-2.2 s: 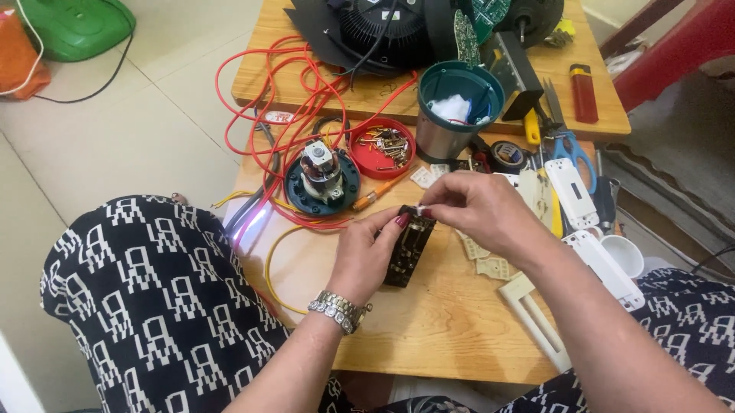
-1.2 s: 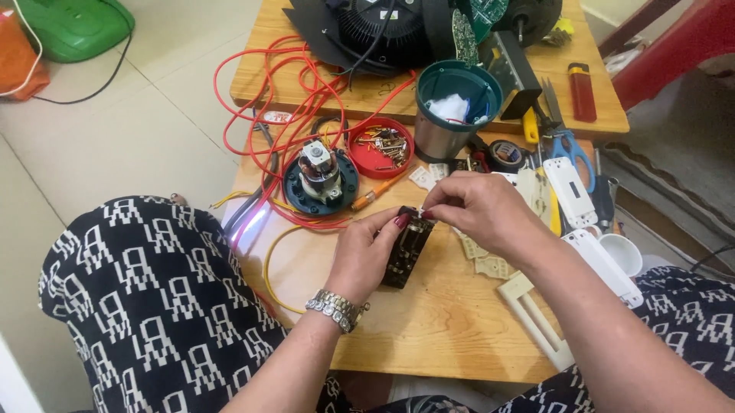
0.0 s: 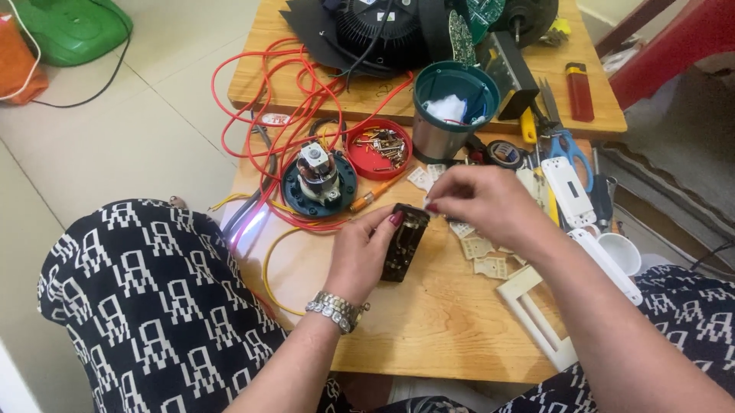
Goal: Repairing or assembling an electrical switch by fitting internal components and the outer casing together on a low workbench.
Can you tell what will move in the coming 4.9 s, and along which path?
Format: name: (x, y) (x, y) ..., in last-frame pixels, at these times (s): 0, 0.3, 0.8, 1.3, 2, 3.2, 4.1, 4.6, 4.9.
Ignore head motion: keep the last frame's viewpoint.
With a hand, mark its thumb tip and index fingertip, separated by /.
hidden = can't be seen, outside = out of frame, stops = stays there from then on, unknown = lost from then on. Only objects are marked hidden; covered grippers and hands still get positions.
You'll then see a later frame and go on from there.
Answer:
black switch base with brass contacts: (403, 243) (404, 243) (402, 243) (401, 243) (404, 244) (407, 275) (415, 257) stops
small white wad: (427, 205) (421, 193) (414, 203) (413, 205) (415, 206) (435, 245) (440, 256) (441, 256) (434, 255)
left hand: (398, 218)/(403, 205) (398, 213)/(403, 201) (394, 213)/(399, 201) (398, 214)/(404, 200) (397, 212)/(403, 200) (413, 243)/(418, 233) (426, 278)/(422, 235) (427, 279)/(426, 240) (426, 278)/(424, 243)
right hand: (436, 211)/(425, 204) (430, 200)/(418, 189) (429, 208)/(418, 202) (424, 211)/(417, 206) (422, 203)/(411, 197) (442, 256)/(435, 243) (450, 262)/(438, 254) (446, 252)/(437, 254) (444, 256)/(434, 259)

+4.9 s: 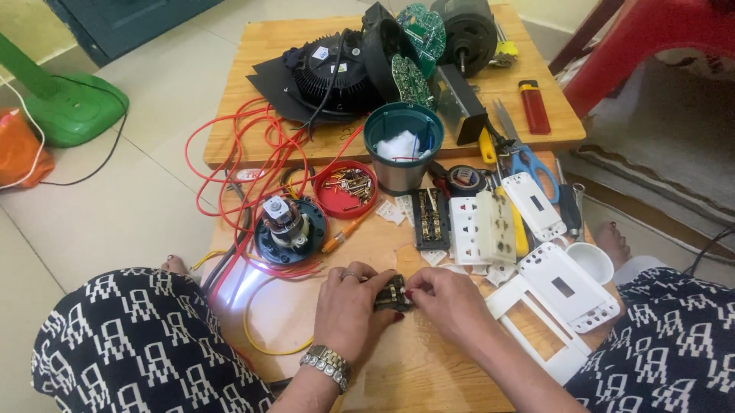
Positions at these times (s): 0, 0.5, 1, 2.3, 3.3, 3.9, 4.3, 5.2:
small white wad: (403, 291) (402, 290) (404, 287) (402, 274) (394, 270) (397, 262) (401, 286) (410, 301)
left hand: (400, 316)/(395, 280) (400, 312)/(392, 273) (398, 313)/(392, 275) (400, 312)/(391, 273) (402, 312)/(392, 275) (401, 314)/(392, 278) (375, 322)/(348, 261) (387, 330)/(369, 267)
right hand: (413, 291)/(405, 296) (408, 287)/(401, 292) (410, 288)/(408, 290) (412, 273)/(409, 277) (402, 266)/(399, 273) (405, 263)/(402, 265) (406, 295)/(402, 294) (417, 309)/(415, 297)

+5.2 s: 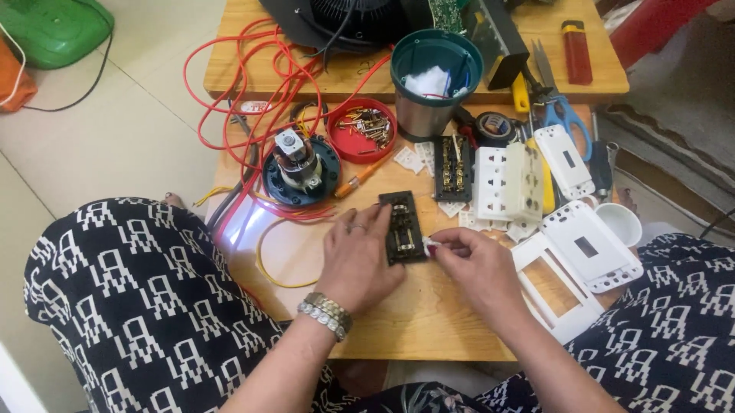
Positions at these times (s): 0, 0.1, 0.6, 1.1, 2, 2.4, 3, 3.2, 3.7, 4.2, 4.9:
small white wad: (428, 244) (430, 241) (416, 230) (414, 216) (415, 226) (409, 201) (411, 220) (411, 224) (410, 226) (417, 223) hidden
left hand: (403, 271)/(386, 208) (426, 277)/(387, 207) (416, 257)/(385, 191) (416, 260)/(385, 193) (414, 255)/(386, 190) (412, 253)/(383, 189) (415, 254)/(378, 191) (416, 254)/(376, 192) (423, 250)/(376, 191) (422, 249)/(376, 192) (415, 241)/(371, 193)
right hand: (435, 252)/(432, 241) (437, 246)/(432, 236) (422, 237)/(418, 232) (418, 222)/(417, 220) (424, 235)/(420, 233) (416, 200)/(410, 198) (424, 219)/(416, 218) (425, 224)/(419, 222) (417, 225)/(409, 233) (436, 216)/(428, 229) (416, 218)/(417, 224)

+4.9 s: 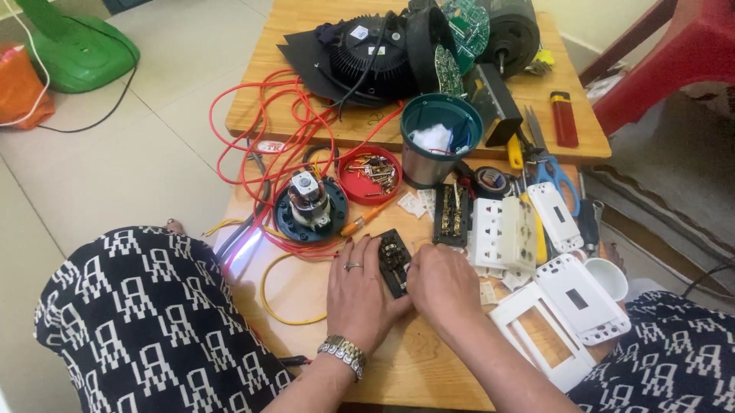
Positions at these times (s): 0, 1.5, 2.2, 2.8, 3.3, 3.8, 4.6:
small white wad: hidden (426, 265) (417, 244) (404, 240) (400, 235) (403, 241) (416, 258)
left hand: (415, 287)/(375, 239) (402, 310)/(378, 256) (406, 295)/(380, 248) (407, 297)/(381, 249) (408, 296)/(380, 249) stops
right hand: (417, 265)/(417, 271) (433, 271)/(429, 269) (427, 252)/(424, 250) (413, 249)/(412, 246) (402, 244)/(404, 240) (417, 244)/(413, 243) (422, 259)/(423, 255)

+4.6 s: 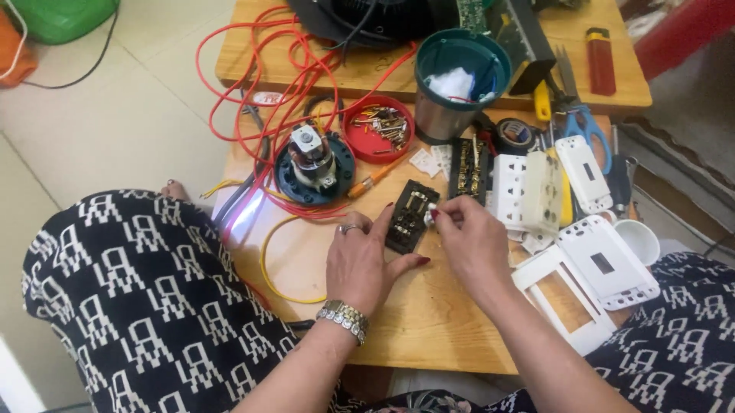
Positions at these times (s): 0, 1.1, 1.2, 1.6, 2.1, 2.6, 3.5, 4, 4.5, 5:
small white wad: (430, 217) (416, 230) (418, 225) (424, 224) (427, 227) (429, 230) (424, 231) (426, 240) (424, 246) (404, 247)
left hand: (426, 260)/(391, 206) (412, 259)/(390, 206) (409, 256)/(388, 204) (412, 252)/(393, 207) (410, 253)/(394, 209) (412, 253)/(395, 207) (410, 255)/(395, 212) (413, 254)/(395, 211) (415, 258)/(395, 211) (398, 253)/(395, 212)
right hand: (436, 218)/(436, 214) (421, 239)/(420, 238) (427, 229)/(423, 226) (434, 228)/(430, 223) (427, 235)/(426, 234) (438, 234)/(434, 230) (434, 233)/(428, 229) (431, 248)/(429, 241) (434, 256)/(428, 252) (415, 254)/(414, 251)

